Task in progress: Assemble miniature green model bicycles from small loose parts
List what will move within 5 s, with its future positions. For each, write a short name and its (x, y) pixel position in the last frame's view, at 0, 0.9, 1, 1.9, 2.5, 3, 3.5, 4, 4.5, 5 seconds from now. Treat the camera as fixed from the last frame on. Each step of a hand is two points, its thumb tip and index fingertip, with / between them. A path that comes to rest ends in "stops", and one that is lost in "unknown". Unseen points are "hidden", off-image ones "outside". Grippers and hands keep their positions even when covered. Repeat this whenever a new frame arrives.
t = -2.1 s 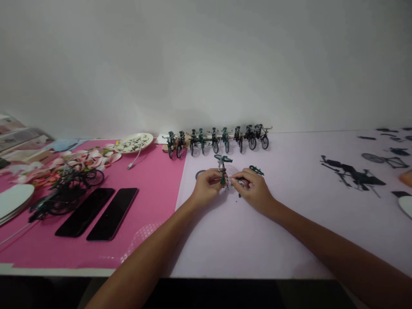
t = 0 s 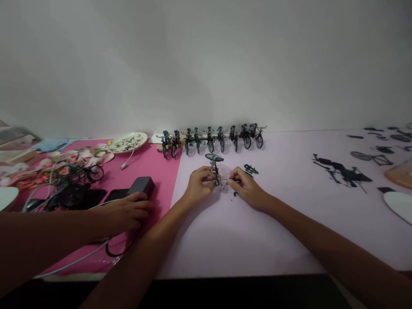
right hand: (227, 180)/(230, 183) (227, 179)/(232, 184) (227, 178)/(231, 183) (230, 176)/(233, 177) (231, 175)/(235, 175) (230, 174)/(233, 175) (232, 172)/(235, 178) (230, 174)/(235, 179) (230, 176)/(234, 176) (230, 171)/(236, 179)

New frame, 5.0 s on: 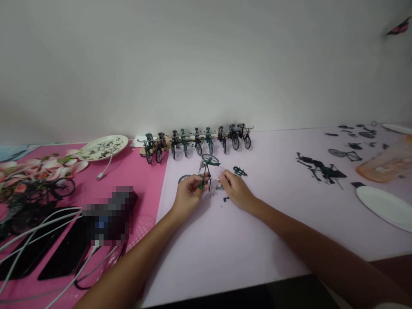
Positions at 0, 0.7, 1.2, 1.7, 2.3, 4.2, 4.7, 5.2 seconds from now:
partly assembled green model bicycle: (207, 172) (210, 171) (210, 173) (209, 171) (208, 172) (214, 177) stops
small screwdriver: (223, 180) (226, 180) (227, 180) (225, 181) (227, 181) (235, 171) stops
black power bank with cables: (113, 216) (113, 216) (113, 216) (113, 216) (113, 216) (114, 213) (122, 197) (125, 163)
left hand: (211, 186)/(204, 185) (213, 187)/(206, 185) (213, 188)/(206, 186) (212, 186)/(208, 184) (214, 186)/(209, 182) (127, 223)/(98, 214) (129, 202)/(108, 197) (130, 170)/(112, 166)
right hand: (220, 177)/(226, 184) (220, 178)/(225, 183) (220, 178)/(228, 187) (219, 181)/(225, 184) (219, 178)/(223, 187) (218, 179)/(230, 179) stops

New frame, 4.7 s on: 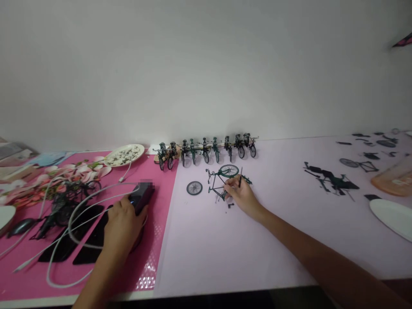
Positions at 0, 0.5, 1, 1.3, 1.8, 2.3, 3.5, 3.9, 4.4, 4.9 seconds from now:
partly assembled green model bicycle: (221, 183) (221, 183) (221, 183) (221, 183) (221, 183) (221, 183) (223, 182) (213, 179) (201, 178) (200, 179)
small screwdriver: (240, 179) (240, 179) (239, 180) (238, 181) (237, 181) (236, 182) (241, 180) (234, 176) (232, 182) (224, 187)
black power bank with cables: (139, 198) (142, 169) (138, 168) stops
black smartphone: (92, 242) (92, 242) (92, 242) (92, 242) (109, 220) (100, 233) stops
left hand: (145, 203)/(129, 198) (147, 175)/(132, 171) (140, 175)/(129, 172) (123, 208)/(113, 210) (120, 217)/(117, 219) (141, 218)/(142, 207) (226, 200)/(225, 188) (219, 192)/(216, 183) (207, 183)/(207, 178) (207, 185)/(205, 177)
right hand: (225, 185)/(237, 185) (224, 186)/(237, 186) (224, 187)/(237, 187) (223, 187)/(236, 188) (222, 189)/(235, 188) (221, 189)/(234, 189) (222, 188)/(237, 187) (227, 180)/(229, 186) (224, 176)/(220, 171) (217, 185)/(212, 182)

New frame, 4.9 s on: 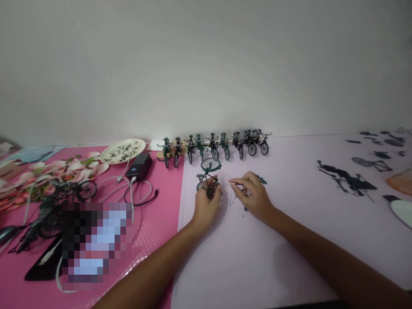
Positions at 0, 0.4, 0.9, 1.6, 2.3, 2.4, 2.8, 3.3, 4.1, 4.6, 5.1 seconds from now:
partly assembled green model bicycle: (209, 178) (212, 179) (214, 178) (213, 182) (218, 184) stops
left hand: (221, 186)/(217, 176) (222, 187)/(220, 180) (224, 188)/(221, 181) (234, 189)/(227, 182) (238, 194)/(233, 189) (238, 194)/(233, 189) (232, 193)/(233, 189) (234, 194)/(234, 190) (231, 193)/(231, 191) (231, 193)/(233, 189) (232, 192)/(233, 194)
right hand: (233, 186)/(228, 182) (230, 186)/(224, 183) (231, 186)/(224, 183) (241, 180)/(237, 180) (236, 185)/(235, 184) (236, 185)/(234, 185) (238, 184)/(232, 187) (241, 184)/(234, 181) (245, 183)/(238, 175) (239, 184)/(241, 183) (237, 186)/(239, 185)

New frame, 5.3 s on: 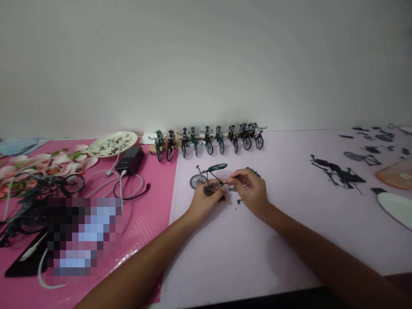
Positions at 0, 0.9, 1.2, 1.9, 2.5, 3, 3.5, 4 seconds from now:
small screwdriver: (232, 180) (231, 181) (244, 170) (252, 173) (263, 170) (259, 175) (255, 181) (255, 186)
right hand: (229, 180)/(232, 179) (236, 179)/(225, 180) (249, 167)/(240, 166) (245, 176)/(245, 179) (251, 177)/(255, 173) unknown

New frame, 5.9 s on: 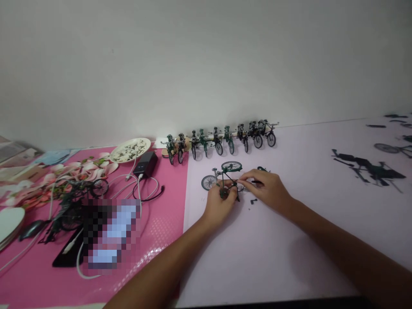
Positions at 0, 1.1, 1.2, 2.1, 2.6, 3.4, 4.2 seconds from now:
small screwdriver: (254, 182) (255, 182) (255, 182) (256, 182) (257, 180) (262, 177) (255, 178)
right hand: (240, 181)/(240, 183) (240, 181)/(240, 183) (241, 179)/(240, 180) (243, 185)/(240, 183) (243, 181)/(243, 186) (251, 183)/(252, 186) (242, 180)/(242, 183)

